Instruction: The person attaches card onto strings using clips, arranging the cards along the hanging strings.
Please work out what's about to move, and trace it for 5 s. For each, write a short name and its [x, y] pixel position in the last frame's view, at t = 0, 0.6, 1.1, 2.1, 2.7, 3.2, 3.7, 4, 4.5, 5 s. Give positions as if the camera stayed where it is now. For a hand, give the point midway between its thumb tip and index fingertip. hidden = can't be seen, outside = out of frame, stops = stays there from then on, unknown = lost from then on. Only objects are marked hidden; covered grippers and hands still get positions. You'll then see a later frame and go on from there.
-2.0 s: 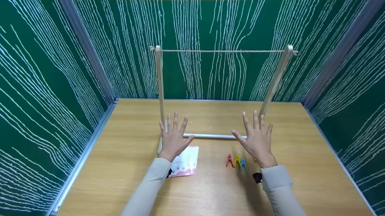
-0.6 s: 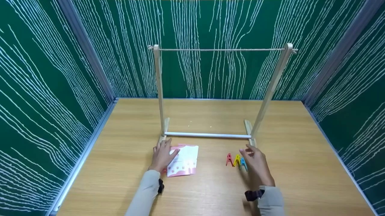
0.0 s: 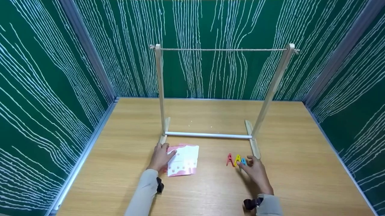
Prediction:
white and pink strawberry card: [183, 160] [183, 160] [183, 161] [184, 160] [183, 161] [184, 161] [186, 161] [191, 160] [208, 150] [218, 138]
blue clothespin: [243, 162] [244, 163] [244, 162] [244, 163] [245, 162] [246, 162] [251, 163] [251, 159] [252, 146] [251, 132]
left hand: [181, 147] [181, 150] [181, 151] [181, 152] [181, 150] [181, 149] [183, 146] [191, 146] [208, 138] [218, 126]
right hand: [250, 158] [248, 164] [250, 164] [252, 165] [252, 165] [256, 161] [263, 154] [263, 152] [263, 141] [262, 128]

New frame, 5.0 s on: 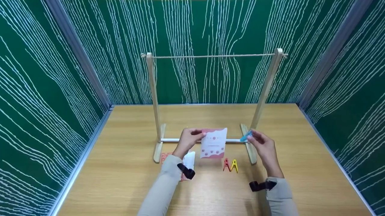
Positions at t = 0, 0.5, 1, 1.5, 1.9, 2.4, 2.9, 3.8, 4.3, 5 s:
white and pink strawberry card: [214, 143] [221, 132] [227, 115] [235, 97] [238, 85] [241, 78] [242, 75] [241, 77] [242, 78] [244, 78]
blue clothespin: [246, 136] [246, 121] [246, 102] [253, 80] [257, 68] [260, 57] [261, 52] [254, 57] [253, 59] [253, 56]
left hand: [213, 131] [220, 119] [227, 102] [233, 85] [235, 73] [238, 65] [238, 62] [240, 64] [240, 66] [238, 65]
right hand: [257, 132] [258, 116] [260, 98] [267, 76] [272, 63] [276, 51] [275, 46] [267, 50] stops

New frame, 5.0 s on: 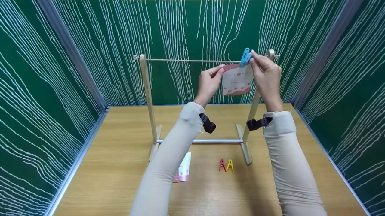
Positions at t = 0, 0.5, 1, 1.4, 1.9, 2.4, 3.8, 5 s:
red bear card: [176, 178] [176, 178] [176, 178] [176, 178] [176, 178] [176, 178] [176, 178] [154, 172]
left hand: [231, 66] [223, 69] [202, 85] [193, 99] [185, 115] [179, 131] [171, 152] [172, 156]
right hand: [259, 54] [263, 56] [262, 73] [254, 94] [249, 116] [248, 132] [242, 158] [238, 164]

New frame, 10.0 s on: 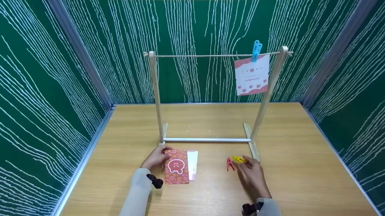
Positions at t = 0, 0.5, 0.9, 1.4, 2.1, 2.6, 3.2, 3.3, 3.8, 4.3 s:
red bear card: [177, 167] [186, 157] [192, 147] [198, 136] [206, 123] [210, 114] [213, 106] [214, 103] [215, 90] [217, 80]
yellow clothespin: [239, 160] [241, 152] [241, 144] [235, 134] [228, 117] [227, 105] [227, 90] [227, 87] [229, 72] [230, 62]
left hand: [179, 152] [187, 142] [192, 133] [198, 124] [205, 111] [208, 103] [212, 93] [212, 89] [214, 75] [215, 66]
right hand: [249, 158] [251, 151] [251, 142] [245, 131] [238, 114] [237, 101] [239, 86] [239, 83] [242, 67] [243, 57]

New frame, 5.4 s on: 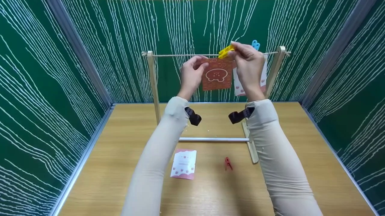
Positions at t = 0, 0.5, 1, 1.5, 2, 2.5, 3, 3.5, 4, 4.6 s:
yellow clothespin: [226, 52] [223, 56] [222, 58] [221, 59] [221, 59] [222, 54] stops
left hand: [216, 60] [216, 60] [217, 62] [216, 64] [216, 64] [212, 63] [203, 77] [191, 98] [185, 117] [185, 135]
right hand: [239, 45] [234, 48] [231, 50] [229, 52] [230, 53] [237, 49] [244, 64] [246, 85] [242, 108] [242, 128]

